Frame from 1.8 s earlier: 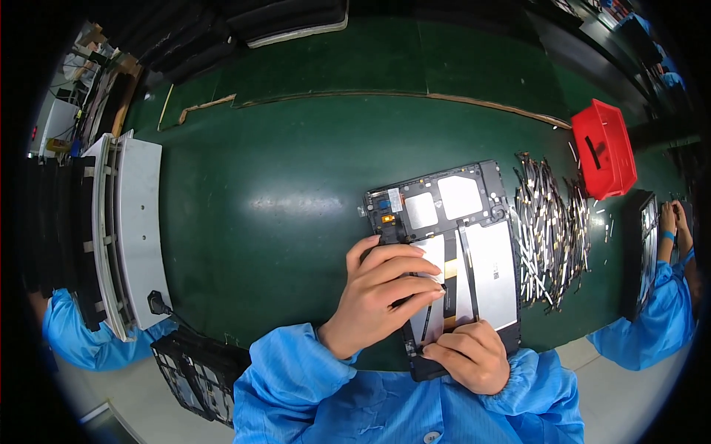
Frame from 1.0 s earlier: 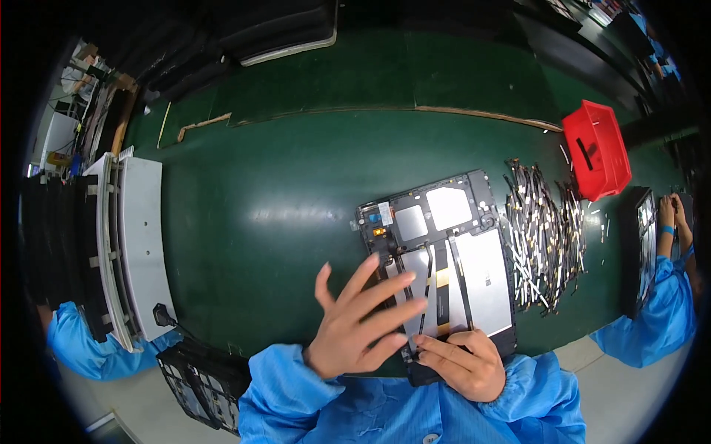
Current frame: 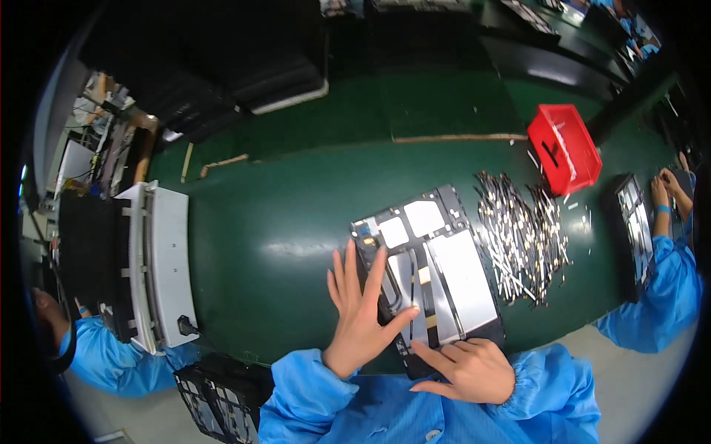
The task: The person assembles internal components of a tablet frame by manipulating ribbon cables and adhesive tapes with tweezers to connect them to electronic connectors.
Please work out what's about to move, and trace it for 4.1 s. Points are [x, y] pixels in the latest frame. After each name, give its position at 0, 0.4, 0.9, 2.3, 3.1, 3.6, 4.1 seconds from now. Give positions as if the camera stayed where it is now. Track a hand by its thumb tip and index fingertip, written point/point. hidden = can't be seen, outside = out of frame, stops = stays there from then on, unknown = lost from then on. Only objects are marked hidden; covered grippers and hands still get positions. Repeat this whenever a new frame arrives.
black tablet frame with silver panel: [428, 277] [429, 284] [484, 254] outside stops
thin black ribbon cable: [412, 294] [399, 290] [446, 257] hidden hidden hidden hidden
left hand: [415, 310]/[388, 256] [414, 342]/[383, 309] [407, 338]/[396, 266] [459, 214]/[454, 188] [454, 213]/[456, 196] [445, 225]/[448, 211] [578, 323]/[585, 306]
right hand: [419, 388]/[420, 344] [475, 306]/[495, 274] [542, 286]/[538, 236] outside/[459, 7] unknown

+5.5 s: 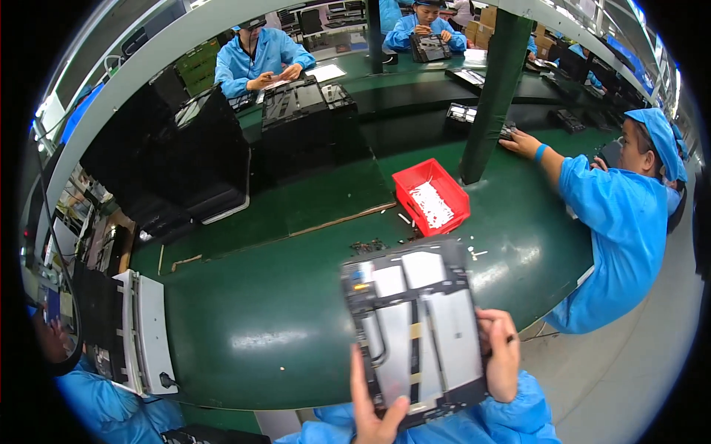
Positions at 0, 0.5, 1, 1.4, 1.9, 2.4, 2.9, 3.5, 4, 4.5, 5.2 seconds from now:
black tablet frame with silver panel: [416, 331] [311, 341] [322, 331] [325, 332] [325, 329] [325, 329] [325, 329] [325, 329] [324, 332] [333, 331] [333, 331]
thin black ribbon cable: hidden hidden hidden [418, 300] [424, 315] [352, 389] [358, 388] [359, 371] [361, 361] [349, 350] [342, 346]
black tweezers: [510, 339] [466, 319] [429, 302] [436, 301] [447, 319] [396, 390] [389, 392] [364, 379] [353, 375] [340, 380] [339, 380]
left hand: [405, 394]/[359, 354] [316, 393]/[281, 366] [325, 380]/[294, 356] [322, 378]/[292, 354] [320, 388]/[322, 376] [336, 384]/[344, 377] [354, 390]/[351, 388] [327, 421]/[327, 400] [314, 422]/[318, 399] [320, 398]/[321, 392] [322, 391]/[317, 385]
right hand: [500, 318]/[479, 315] [365, 330]/[359, 316] [418, 304]/[431, 297] [421, 303]/[430, 300] [436, 316]/[444, 317] [371, 393]/[377, 388] [363, 398]/[362, 390] [342, 380]/[343, 374] [343, 377]/[340, 372] [336, 386]/[335, 378] [335, 385]/[335, 377]

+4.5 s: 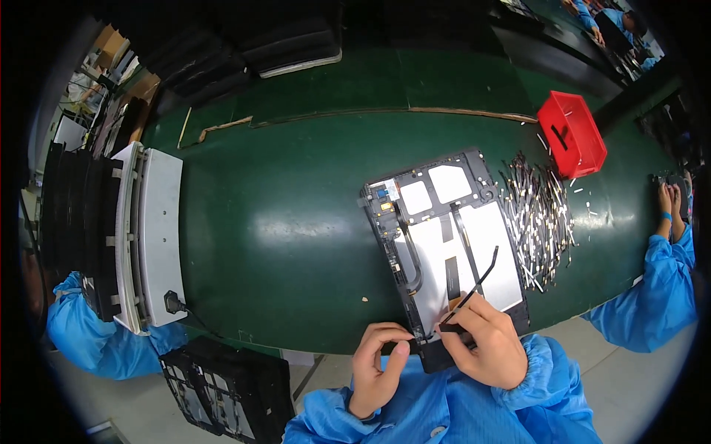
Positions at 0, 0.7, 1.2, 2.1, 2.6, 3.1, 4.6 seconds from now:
thin black ribbon cable: [474, 289] [463, 281] [436, 280] [423, 272] [416, 332] [414, 352] [413, 316]
black tweezers: [453, 329] [450, 328] [437, 335] [436, 329] [436, 336] [436, 342] hidden
left hand: [407, 345]/[409, 336] [409, 335]/[403, 326] [406, 334]/[401, 325] [412, 329]/[401, 322] [413, 329]/[403, 320] [405, 357]/[405, 346] [419, 330]/[419, 320]
right hand: [443, 335]/[448, 325] [443, 333]/[445, 322] [438, 341]/[438, 329] [433, 335]/[434, 326] [433, 346]/[427, 341] [420, 348]/[430, 334] [573, 175]/[571, 150]

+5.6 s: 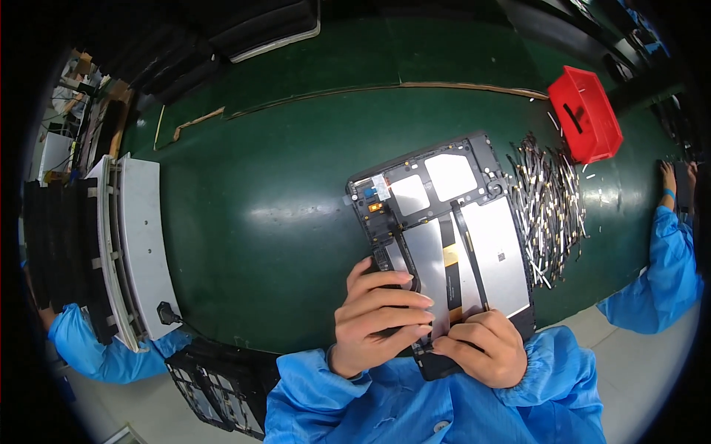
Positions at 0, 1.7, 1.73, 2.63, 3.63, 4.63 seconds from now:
black tablet frame with silver panel: [447, 250] [447, 249] [448, 249] [450, 255] outside outside
thin black ribbon cable: [424, 316] [435, 275] [435, 275] [430, 282] outside hidden
left hand: [427, 322]/[429, 316] [430, 340]/[429, 291] [429, 349]/[430, 300] [417, 343]/[374, 282] [411, 248]/[371, 168] [395, 245]/[376, 180]
right hand: [451, 356]/[440, 340] [447, 359]/[440, 347] [447, 362]/[440, 350] [512, 292]/[542, 247] outside [541, 254]/[552, 243]

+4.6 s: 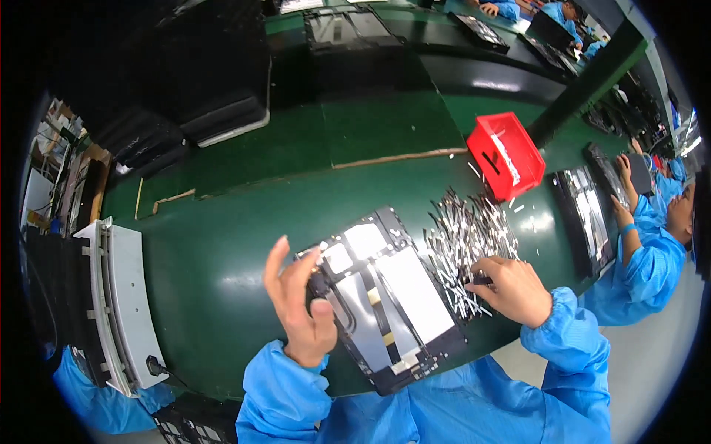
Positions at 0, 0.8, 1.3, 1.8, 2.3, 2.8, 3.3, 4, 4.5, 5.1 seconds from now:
thin black ribbon cable: hidden [476, 306] [412, 381] [429, 336] [409, 324] [393, 314] [370, 313] [358, 408] [373, 387] [386, 385]
black tweezers: [481, 281] [509, 315] [460, 382] [421, 358] [394, 359] [394, 360] [390, 364] [401, 376] [410, 385] [576, 229]
left hand: [325, 299]/[312, 253] [421, 367]/[420, 344] [433, 394]/[429, 382] [372, 404]/[366, 374] [356, 398]/[369, 385] [368, 366]/[355, 350] [362, 367]/[356, 354] [362, 372]/[353, 359] [374, 396]/[369, 383] [384, 367]/[384, 360]
right hand: [473, 287]/[483, 276] [492, 325]/[491, 319] [437, 401]/[431, 392] [402, 368]/[399, 357] [388, 364]/[388, 355] [388, 365]/[389, 357] [386, 369]/[383, 360] [374, 388]/[371, 377] [382, 391]/[372, 381] [542, 212]/[539, 207]

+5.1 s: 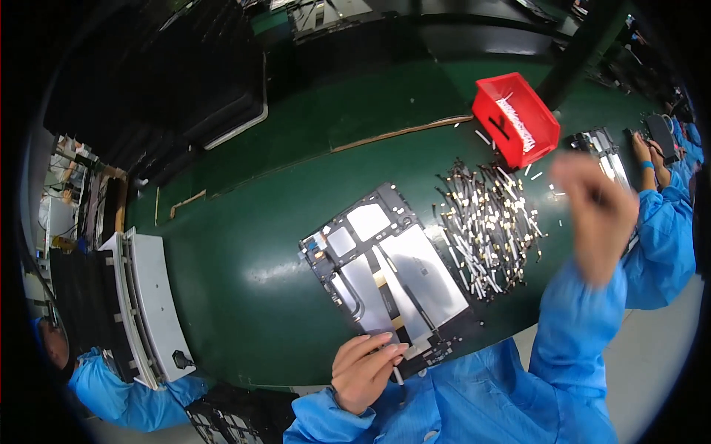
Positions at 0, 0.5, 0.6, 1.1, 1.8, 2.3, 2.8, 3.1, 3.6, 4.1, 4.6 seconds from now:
black tablet frame with silver panel: [387, 281] [386, 281] [389, 280] [389, 279] [392, 279] [391, 280] [394, 279] [393, 278] [387, 280] [385, 283] [374, 250]
thin black ribbon cable: [397, 372] [378, 337] [379, 329] [385, 332] [390, 323] [390, 323] [390, 299] [390, 298] [382, 299] [375, 304] [355, 286]
black tweezers: [598, 198] hidden hidden hidden hidden hidden [432, 339] [431, 341] [454, 319] [480, 291] [507, 257]
left hand: [396, 352]/[394, 346] [374, 333]/[368, 323] [376, 330]/[372, 319] [376, 331]/[372, 320] [385, 316]/[385, 306] [385, 314]/[382, 307] [375, 352]/[366, 305] [400, 361]/[382, 307] [378, 305]/[372, 271] [371, 341]/[339, 312] [322, 367]/[310, 293]
right hand: [557, 179]/[554, 172] [448, 323]/[424, 311] [417, 349]/[403, 338] [414, 355]/[398, 345] [415, 357]/[399, 351] [415, 361]/[399, 348] [413, 361]/[402, 351] [410, 361]/[403, 354] [396, 389]/[394, 340] [440, 299]/[458, 257] [459, 261]/[454, 215]

